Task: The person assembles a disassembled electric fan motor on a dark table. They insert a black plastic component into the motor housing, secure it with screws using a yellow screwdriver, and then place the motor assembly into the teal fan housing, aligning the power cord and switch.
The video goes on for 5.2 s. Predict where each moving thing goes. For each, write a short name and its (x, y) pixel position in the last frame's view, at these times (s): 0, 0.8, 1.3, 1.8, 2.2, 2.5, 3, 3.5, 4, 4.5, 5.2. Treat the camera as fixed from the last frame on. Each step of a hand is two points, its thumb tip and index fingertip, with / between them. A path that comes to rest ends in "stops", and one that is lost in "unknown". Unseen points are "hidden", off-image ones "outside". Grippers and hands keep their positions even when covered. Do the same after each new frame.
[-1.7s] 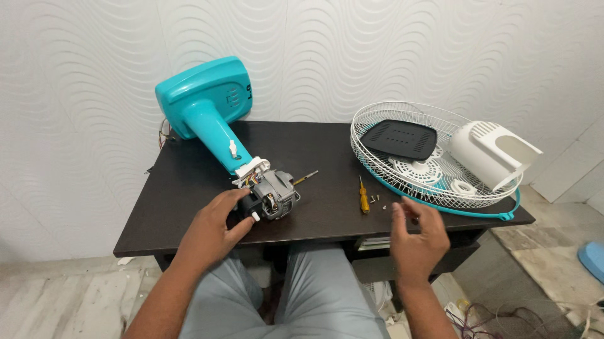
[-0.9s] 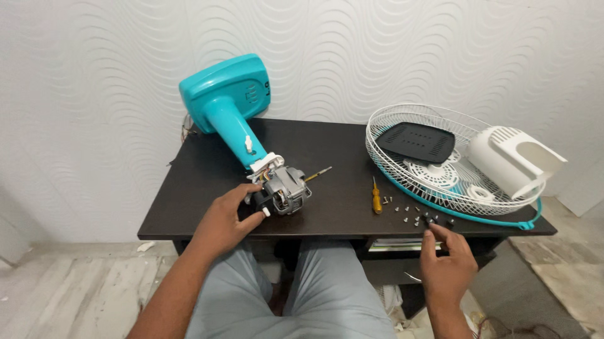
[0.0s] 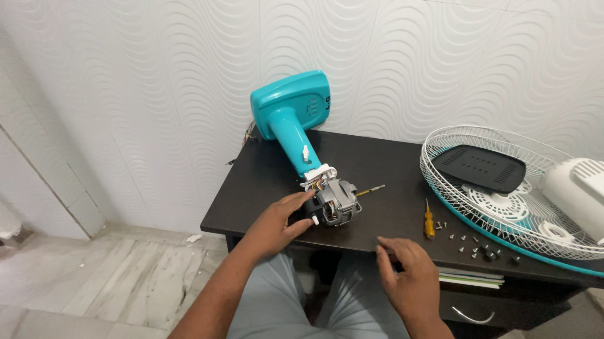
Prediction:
right hand: (379, 250)/(381, 238) (319, 221)/(313, 199) (319, 220)/(314, 197) (319, 220)/(317, 199) (321, 217)/(322, 189) (321, 212)/(321, 190) (346, 237)/(344, 213) (432, 222)/(410, 218) (406, 238)/(432, 202) (509, 260)/(504, 250) (473, 253)/(478, 253)

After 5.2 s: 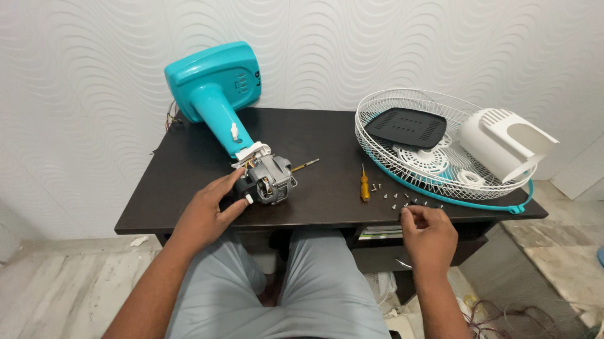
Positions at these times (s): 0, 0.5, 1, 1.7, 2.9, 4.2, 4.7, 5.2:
right hand: (405, 211)/(411, 210) (337, 213)/(344, 209) (257, 196)/(257, 186) stops

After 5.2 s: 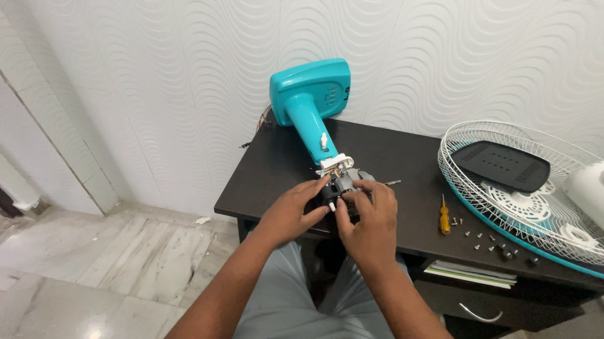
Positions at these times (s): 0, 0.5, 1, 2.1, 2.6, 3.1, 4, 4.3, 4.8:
right hand: (340, 204)/(346, 197) (338, 203)/(342, 197) (342, 201)/(347, 201) (343, 201)/(348, 195) (342, 199)/(348, 198) (407, 223)/(417, 226) (475, 246)/(488, 242) (484, 252)/(509, 247) (472, 261)/(483, 261)

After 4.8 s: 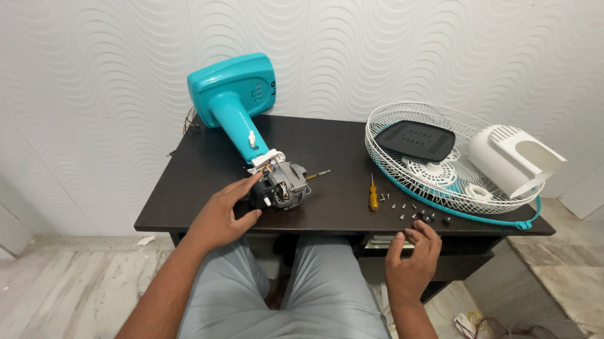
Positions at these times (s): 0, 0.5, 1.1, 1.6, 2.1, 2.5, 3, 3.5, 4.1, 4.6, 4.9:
yellow screwdriver: (373, 194) (373, 194) (373, 194) (373, 194) (354, 200) (348, 196) stops
right hand: (400, 234)/(408, 233) (401, 235)/(409, 230) (401, 235)/(405, 227) (361, 210)/(371, 195) (347, 212)/(355, 197) (348, 210)/(357, 201) (406, 223)/(417, 215) (391, 238)/(408, 233) (355, 246)/(359, 241) (338, 205)/(359, 192) (344, 207)/(351, 203)

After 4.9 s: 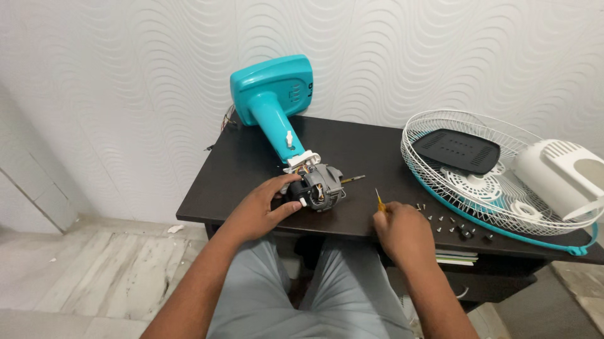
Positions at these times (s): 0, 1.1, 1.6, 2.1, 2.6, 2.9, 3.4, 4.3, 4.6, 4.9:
yellow screwdriver: (381, 205) (327, 211) (327, 211) (323, 210) (331, 216) stops
right hand: (379, 212)/(385, 208) (334, 232)/(333, 209) (335, 233)/(335, 211) (327, 224)/(332, 209) (329, 225)/(337, 216) (332, 220)/(339, 218) (331, 227)/(339, 216) (327, 222)/(333, 213) (331, 216)/(328, 219) (323, 221)/(331, 212)

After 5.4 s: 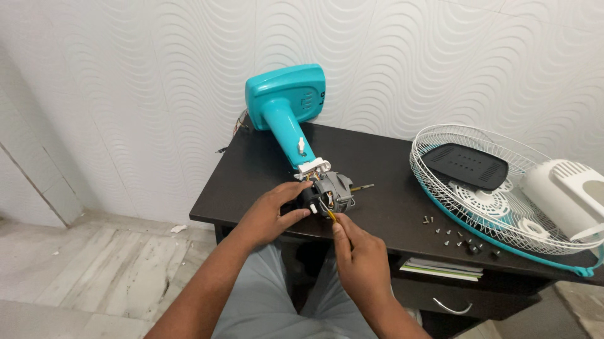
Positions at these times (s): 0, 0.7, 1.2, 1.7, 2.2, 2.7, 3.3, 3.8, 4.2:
teal fan body with motor: (295, 146) (295, 146) (295, 146) (295, 146) (295, 147) (299, 143) (308, 134) (317, 132) (315, 131)
yellow screwdriver: (332, 216) (331, 218) (332, 219) (382, 215) (361, 179) (367, 185) (365, 197) (365, 201) (369, 204)
left hand: (306, 213)/(310, 183) (308, 223)/(312, 183) (305, 223)/(312, 182) (306, 221)/(313, 180) (304, 222)/(309, 182) (314, 198)/(318, 161) (340, 155)/(347, 138) (358, 180)/(357, 146) (354, 166)/(353, 144)
right hand: (337, 227)/(337, 214) (335, 226)/(335, 213) (339, 230)/(336, 219) (373, 240)/(368, 211) (325, 223)/(351, 175) (326, 209)/(357, 173) (333, 185)/(357, 187) (338, 191)/(354, 194) (350, 198)/(360, 193)

